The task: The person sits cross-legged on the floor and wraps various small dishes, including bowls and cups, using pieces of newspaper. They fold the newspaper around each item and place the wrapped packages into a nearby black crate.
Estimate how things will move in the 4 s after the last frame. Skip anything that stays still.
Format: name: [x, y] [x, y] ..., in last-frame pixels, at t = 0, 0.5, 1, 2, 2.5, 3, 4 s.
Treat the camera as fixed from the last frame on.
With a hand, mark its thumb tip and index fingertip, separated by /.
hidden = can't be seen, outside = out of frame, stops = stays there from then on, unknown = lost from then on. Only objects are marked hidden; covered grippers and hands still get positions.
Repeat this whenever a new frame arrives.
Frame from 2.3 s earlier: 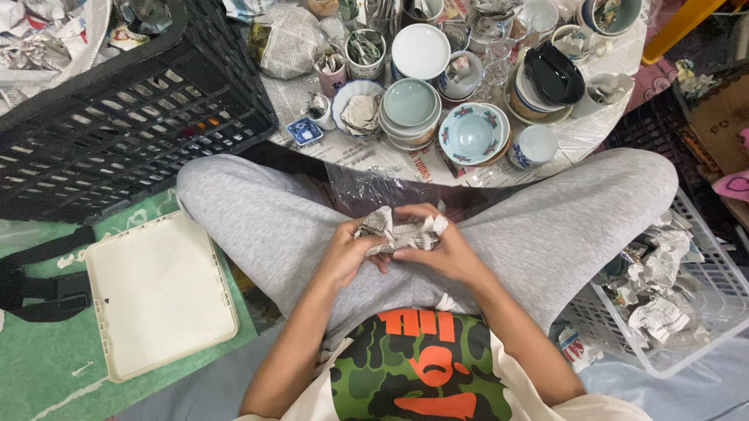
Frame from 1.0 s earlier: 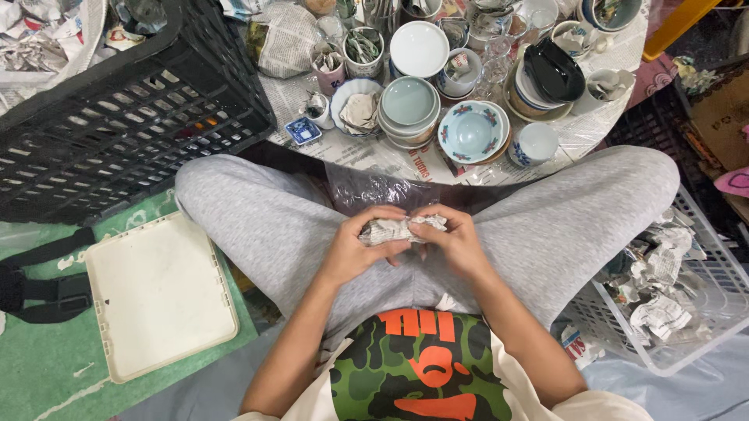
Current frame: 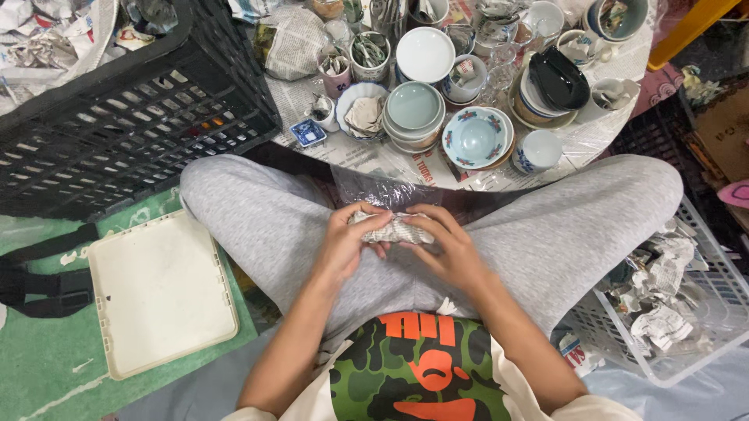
small oblong newspaper-wrapped bundle: [394, 227] [401, 123] outside outside outside outside outside
left hand: [385, 215]/[387, 217] [388, 115]/[390, 90] outside outside outside outside outside
right hand: [412, 245]/[408, 219] [423, 136]/[429, 107] [425, 97]/[418, 82] [431, 93]/[422, 83] [429, 93]/[422, 85] outside outside

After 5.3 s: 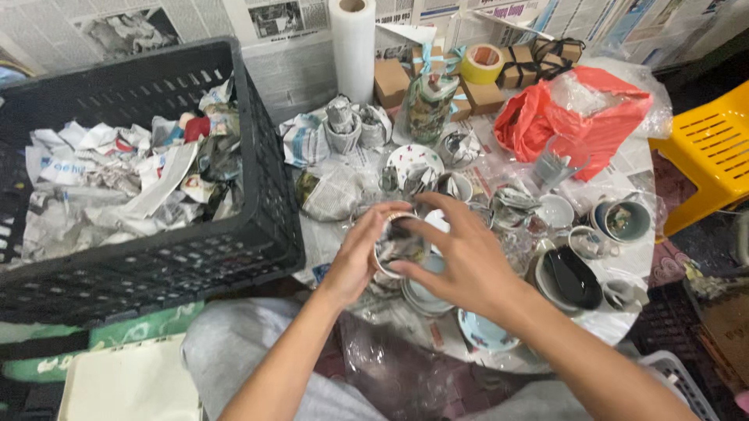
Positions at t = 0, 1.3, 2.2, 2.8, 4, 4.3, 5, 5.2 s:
small tan cup with white inside: [400, 246] [390, 328] [399, 323] stops
newspaper piece with red and blue lettering: [401, 244] [447, 368] [439, 373] [436, 372] [438, 387] [448, 387] [427, 378] [426, 380]
left hand: [376, 213]/[404, 208] [374, 329]/[380, 309] [381, 334]/[374, 320] [380, 336]/[380, 338] [419, 399]/[417, 378] [427, 403]/[423, 369] [406, 368]/[413, 361] [400, 364]/[407, 358]
right hand: [397, 269]/[407, 220] [462, 375]/[462, 364] [446, 385]/[442, 368] [455, 377]/[448, 365] [452, 391]/[463, 370] [470, 385]/[486, 368] [453, 395]/[479, 351] [455, 391]/[474, 356]

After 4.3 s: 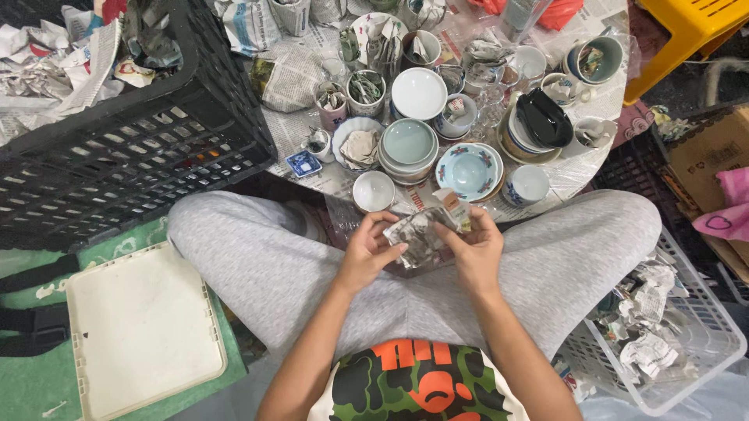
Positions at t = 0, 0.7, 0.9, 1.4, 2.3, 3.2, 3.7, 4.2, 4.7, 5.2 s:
newspaper piece with red and blue lettering: [421, 233] [402, 231] [402, 234] [399, 242] [378, 236] [350, 278] [343, 298] [344, 297] [333, 315] [316, 321]
left hand: [403, 248]/[396, 221] [382, 227]/[388, 221] [376, 224]/[382, 219] [356, 230]/[393, 218] [365, 249]/[356, 226] [350, 288]/[323, 227] [340, 321]/[312, 258] [323, 311]/[326, 289] [311, 316]/[316, 309] [298, 311]/[307, 299]
right hand: [440, 226]/[455, 209] [425, 235]/[447, 194] [428, 233]/[443, 202] [427, 238]/[440, 216] [400, 290]/[404, 228] [389, 326]/[368, 280] [372, 264]/[358, 247] [363, 217]/[359, 197] [365, 219]/[372, 211] [355, 227]/[355, 216]

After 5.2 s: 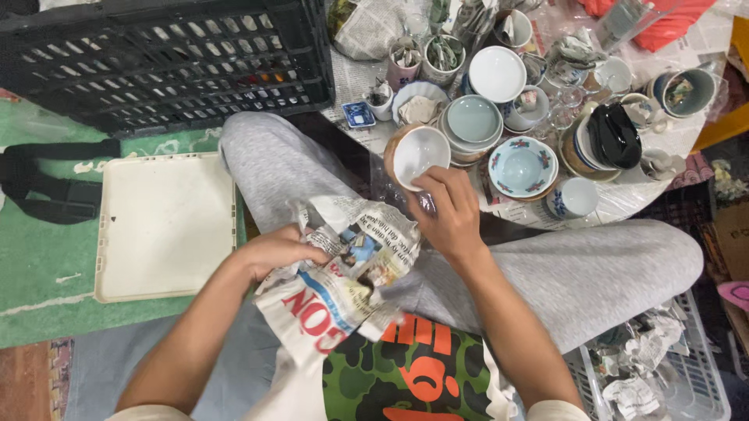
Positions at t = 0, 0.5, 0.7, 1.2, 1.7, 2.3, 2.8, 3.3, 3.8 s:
small tan cup with white inside: [418, 157] [430, 160] [514, 159] [377, 257] [357, 248] [362, 251] [346, 246] stops
newspaper piece with red and blue lettering: [341, 272] [353, 278] [402, 265] [360, 277] [342, 268] [374, 249] [358, 248] [364, 255] [365, 249]
left hand: [328, 257]/[336, 250] [360, 243]/[369, 237] [393, 241]/[393, 239] [365, 253]/[382, 227] [291, 233]/[286, 208] [316, 275]/[348, 259] [325, 295]/[328, 227] [307, 277]/[334, 259] [321, 276]/[329, 255]
right hand: [411, 190]/[417, 178] [423, 195]/[435, 183] [490, 193]/[507, 186] [394, 296]/[398, 276] [367, 281]/[365, 269] [370, 282]/[370, 267] [364, 280]/[361, 265] [360, 278]/[357, 263] [381, 229]/[383, 205]

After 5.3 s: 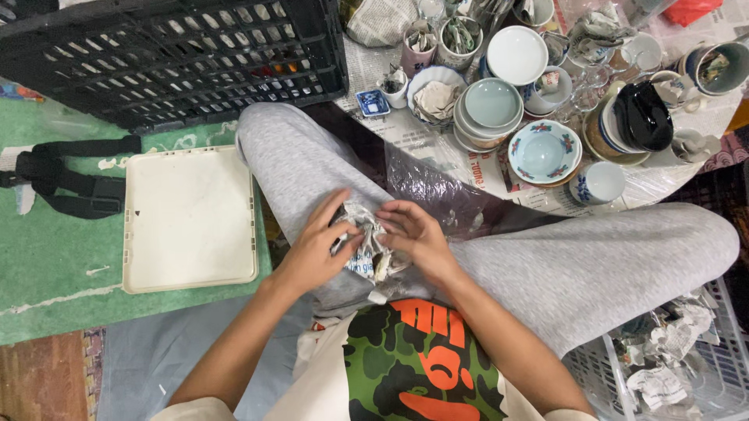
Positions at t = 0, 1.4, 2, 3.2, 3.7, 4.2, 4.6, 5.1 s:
small tan cup with white inside: [367, 242] [368, 247] [378, 239] [408, 220] [422, 229] [444, 232] [447, 217] [468, 226]
newspaper piece with red and blue lettering: [367, 242] [368, 247] [378, 239] [408, 220] [422, 229] [444, 232] [447, 217] [468, 226]
left hand: [358, 240]/[354, 233] [356, 227]/[363, 210] [374, 217]/[388, 205] [388, 203]/[400, 186] [393, 213]/[411, 199] [418, 208]/[436, 212] [412, 182]/[428, 185] [449, 199]/[433, 193]
right hand: [383, 241]/[385, 209] [386, 248]/[379, 238] [408, 269]/[387, 232] [427, 239]/[425, 223] [445, 245]/[437, 229] [444, 229]/[454, 247] [463, 210]/[460, 218] [495, 232]/[474, 227]

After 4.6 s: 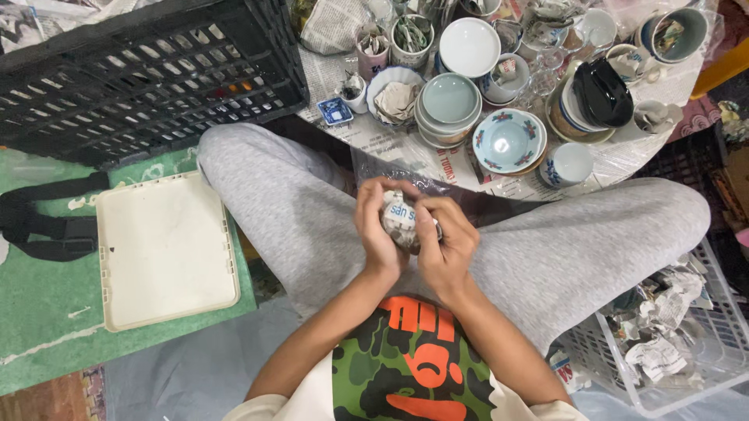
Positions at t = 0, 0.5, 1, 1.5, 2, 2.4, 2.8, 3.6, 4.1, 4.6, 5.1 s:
small tan cup with white inside: [406, 221] [416, 231] [422, 258] [397, 217] [358, 80] outside outside outside stops
newspaper piece with red and blue lettering: [406, 221] [416, 231] [422, 258] [397, 217] [358, 80] outside outside outside outside stops
left hand: [374, 190]/[390, 191] [403, 204]/[389, 200] [412, 227]/[430, 237] [386, 193]/[387, 206] [345, 40]/[377, 45] outside outside outside [347, 69]/[337, 21] [342, 100]/[333, 51] [332, 91]/[334, 37]
right hand: [423, 211]/[423, 220] [449, 231]/[432, 229] [449, 253]/[443, 268] [418, 210]/[426, 232] [358, 112]/[353, 73] outside outside outside [357, 0]/outside [359, 67]/[339, 43] [357, 71]/[340, 36]

